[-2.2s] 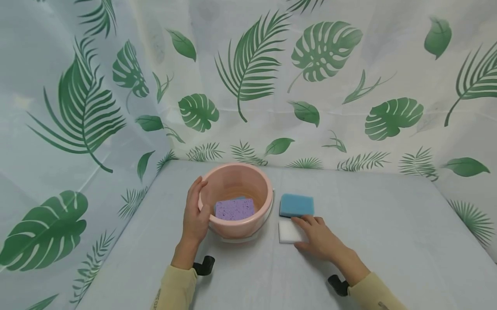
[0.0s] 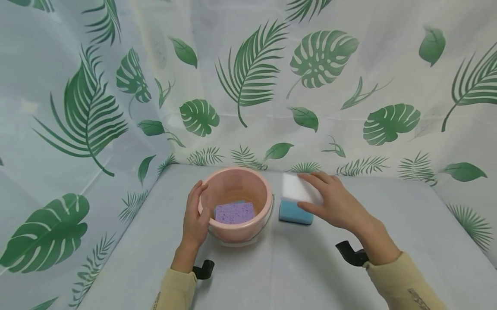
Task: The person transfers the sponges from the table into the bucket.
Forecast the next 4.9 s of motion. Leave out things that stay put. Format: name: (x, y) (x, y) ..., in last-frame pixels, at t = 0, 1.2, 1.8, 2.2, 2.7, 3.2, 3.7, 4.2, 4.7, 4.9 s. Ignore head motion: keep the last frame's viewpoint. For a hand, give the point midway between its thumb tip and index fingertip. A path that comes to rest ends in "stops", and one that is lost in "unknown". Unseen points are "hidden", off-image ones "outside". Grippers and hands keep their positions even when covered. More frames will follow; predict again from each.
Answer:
white sponge: (301, 189) (257, 183) (240, 189) (235, 192) (236, 210) stops
right hand: (308, 190) (266, 183) (246, 188) (242, 191) (243, 193) (258, 185) (284, 179) (307, 192) (307, 204) (305, 207)

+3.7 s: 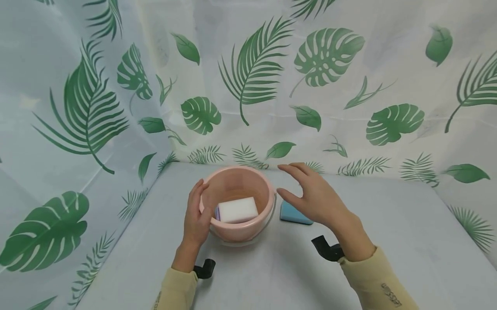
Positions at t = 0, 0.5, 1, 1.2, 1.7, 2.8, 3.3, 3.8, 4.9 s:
blue sponge: (296, 212) (296, 212) (296, 212) (296, 212) (296, 210) (294, 209) (296, 207) (303, 203) (317, 186)
right hand: (287, 179) (310, 193) (309, 204) (307, 207) (302, 207) (298, 208) (301, 206) (307, 202) (323, 185)

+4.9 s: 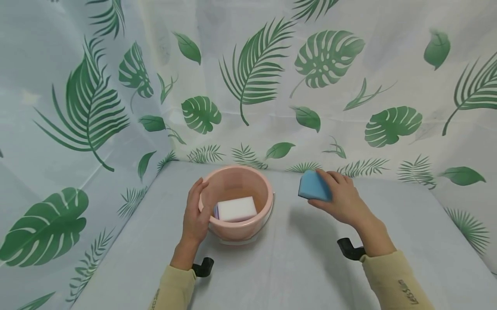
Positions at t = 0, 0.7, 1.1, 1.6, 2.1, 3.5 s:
blue sponge: (316, 186) (315, 173) (301, 167) (272, 172) (246, 186) (233, 205)
right hand: (322, 185) (320, 172) (306, 167) (276, 172) (249, 185) (239, 191)

